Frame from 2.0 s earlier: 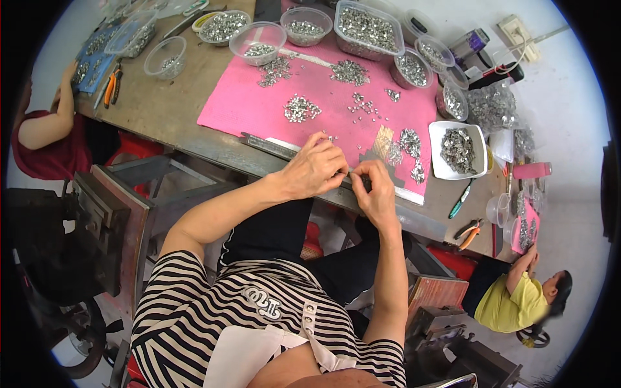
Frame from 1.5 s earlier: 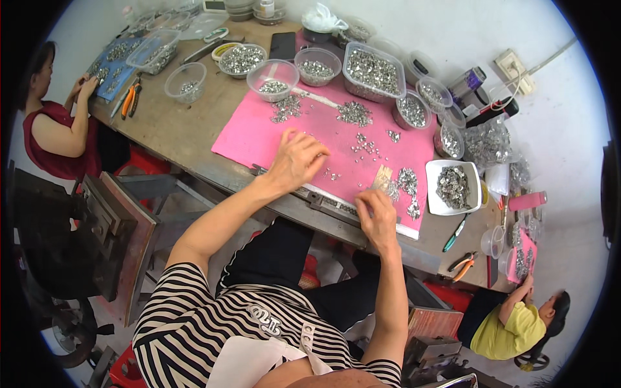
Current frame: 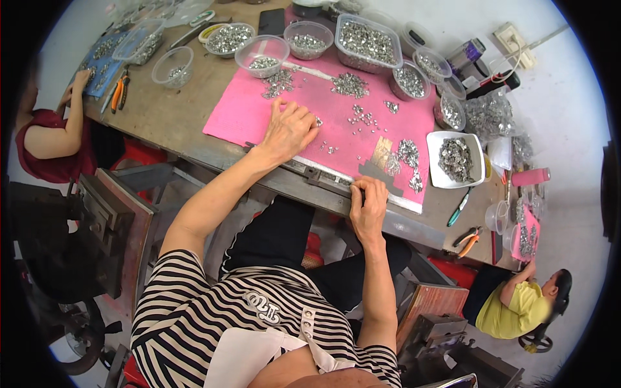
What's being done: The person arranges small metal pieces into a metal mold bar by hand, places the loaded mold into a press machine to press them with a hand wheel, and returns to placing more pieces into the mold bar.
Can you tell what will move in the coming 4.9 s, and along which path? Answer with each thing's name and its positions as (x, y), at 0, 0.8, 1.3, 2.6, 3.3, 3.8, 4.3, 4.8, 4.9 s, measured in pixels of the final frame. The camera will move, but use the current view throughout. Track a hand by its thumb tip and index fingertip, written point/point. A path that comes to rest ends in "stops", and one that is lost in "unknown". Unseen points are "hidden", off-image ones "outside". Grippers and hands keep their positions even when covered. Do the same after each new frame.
left hand: (315, 130)/(310, 128) (334, 169)/(333, 144) (313, 136)/(312, 131) (352, 188)/(351, 183) (306, 134)/(306, 130) (322, 154)/(322, 152) (342, 179)/(342, 176) (348, 185)/(349, 182) (349, 185)/(350, 182)
right hand: (354, 187)/(357, 185) (349, 150)/(348, 137) (330, 136)/(329, 131) (368, 191)/(372, 187) (365, 191)/(371, 185) (330, 212)/(335, 204) (347, 210)/(350, 207) stops

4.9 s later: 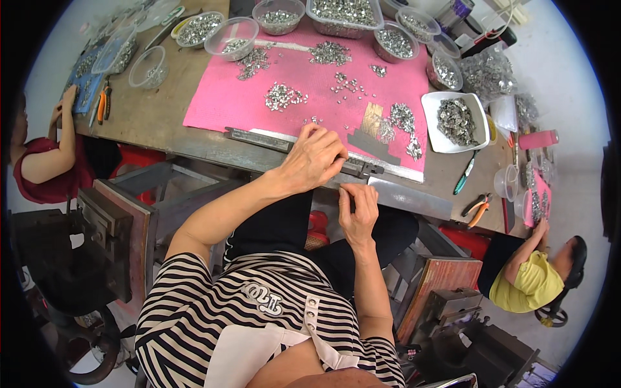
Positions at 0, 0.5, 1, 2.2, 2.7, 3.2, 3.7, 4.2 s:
left hand: (340, 160)/(340, 156) (339, 165)/(340, 154) (318, 171)/(314, 150) (311, 166)/(305, 145) (338, 156)/(335, 143) (306, 135)/(308, 115) (303, 127)/(304, 105) (118, 199)/(89, 22)
right hand: (343, 189)/(344, 186) (354, 128)/(353, 124) (315, 98)/(316, 96) (355, 163)/(358, 161) (366, 162)/(368, 156) (374, 156)/(376, 152) (344, 127)/(349, 125) (324, 113)/(326, 108)

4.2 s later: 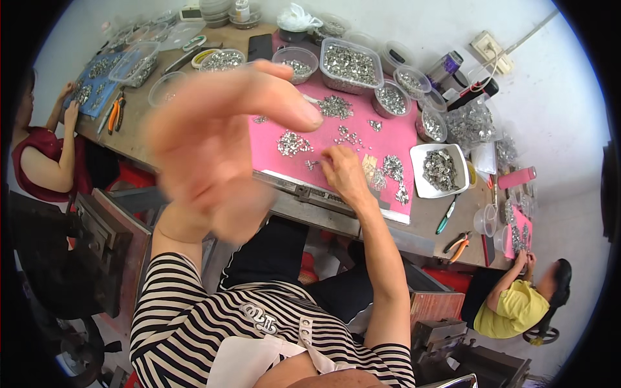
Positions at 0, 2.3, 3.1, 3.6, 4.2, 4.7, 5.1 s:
handful of small silver metal pieces: hidden hidden (353, 64) (361, 65) (350, 147) (340, 157) (343, 148)
left hand: (252, 208)/(257, 70) outside (353, 65)/(352, 70) (343, 50)/(359, 54) (342, 117)/(353, 123) (333, 124)/(340, 120) (322, 182)/(321, 177)

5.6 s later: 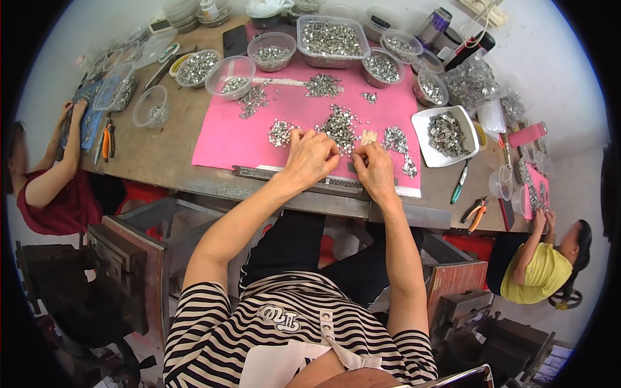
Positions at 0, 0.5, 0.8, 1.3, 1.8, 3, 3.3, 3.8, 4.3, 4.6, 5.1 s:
left hand: (335, 157)/(332, 155) (340, 157)/(338, 152) (333, 175)/(331, 170) (328, 179)/(328, 173) (326, 152)/(324, 147) (334, 162)/(339, 144) (325, 171)/(330, 159) (330, 158)/(329, 152) (347, 184)/(346, 179) stops
right hand: (354, 156)/(357, 154) (353, 155)/(357, 154) (348, 175)/(351, 172) (349, 173)/(350, 169) (345, 156)/(354, 156) (358, 149)/(361, 146) (352, 180)/(353, 178) (342, 161)/(343, 157) (358, 185)/(362, 181) (358, 185)/(360, 181) (350, 151)/(351, 149)

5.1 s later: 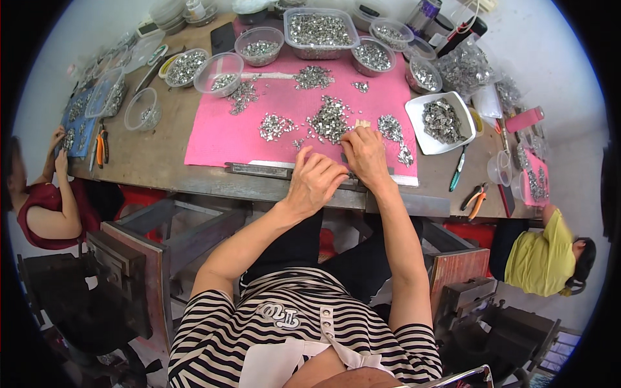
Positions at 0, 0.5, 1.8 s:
hinged metal mold bar: (288, 174) (288, 174) (311, 178)
left hand: (342, 177)/(342, 171) (347, 176)/(343, 168) (282, 196)/(287, 169)
right hand: (343, 142)/(345, 140) (344, 143)/(346, 140) (357, 180)/(359, 174)

